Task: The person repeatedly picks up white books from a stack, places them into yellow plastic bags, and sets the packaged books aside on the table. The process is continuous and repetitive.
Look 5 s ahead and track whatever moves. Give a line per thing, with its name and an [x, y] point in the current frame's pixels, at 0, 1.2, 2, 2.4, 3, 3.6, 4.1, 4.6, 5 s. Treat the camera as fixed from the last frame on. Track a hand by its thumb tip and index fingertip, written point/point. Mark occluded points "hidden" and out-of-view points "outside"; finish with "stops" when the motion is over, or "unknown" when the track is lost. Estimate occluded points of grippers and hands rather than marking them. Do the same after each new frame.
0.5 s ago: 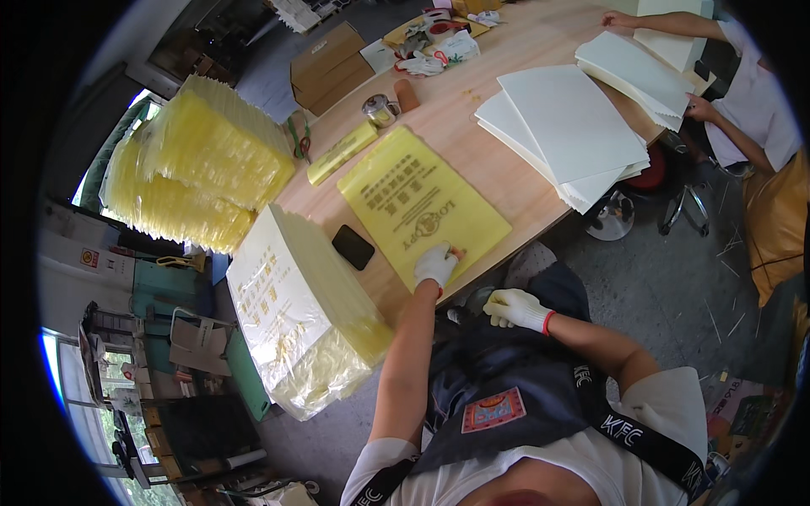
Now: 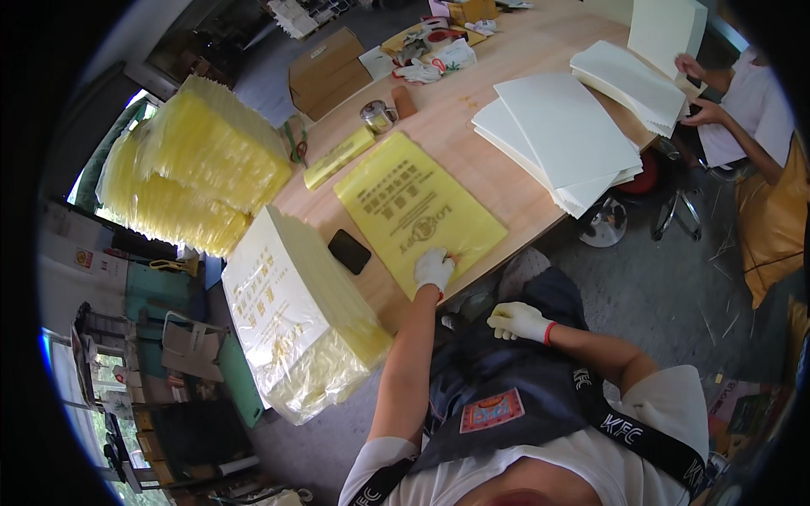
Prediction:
translucent yellow printed plastic bag: [419, 211] [441, 223] [420, 236] [425, 227] [377, 244] [427, 231] [453, 261] [461, 297] [456, 253]
white book: [563, 128] [563, 128] [556, 187] [528, 207] [474, 252] [455, 238] [464, 279] [461, 292] [452, 241]
left hand: [453, 258]/[447, 259] [536, 296]/[554, 285] [500, 220]/[511, 215] [515, 266]/[495, 229] [420, 268]/[414, 229] [519, 287]/[536, 275] [465, 339]/[462, 332] [470, 409]/[460, 411] [448, 378]/[443, 377]
right hand: [490, 319]/[496, 327] [460, 244]/[459, 239] [528, 253]/[528, 231] [536, 234]/[533, 221] [527, 281]/[529, 271] [480, 279]/[474, 258] [528, 285]/[534, 271] [554, 363]/[565, 358] [554, 322]/[564, 322]

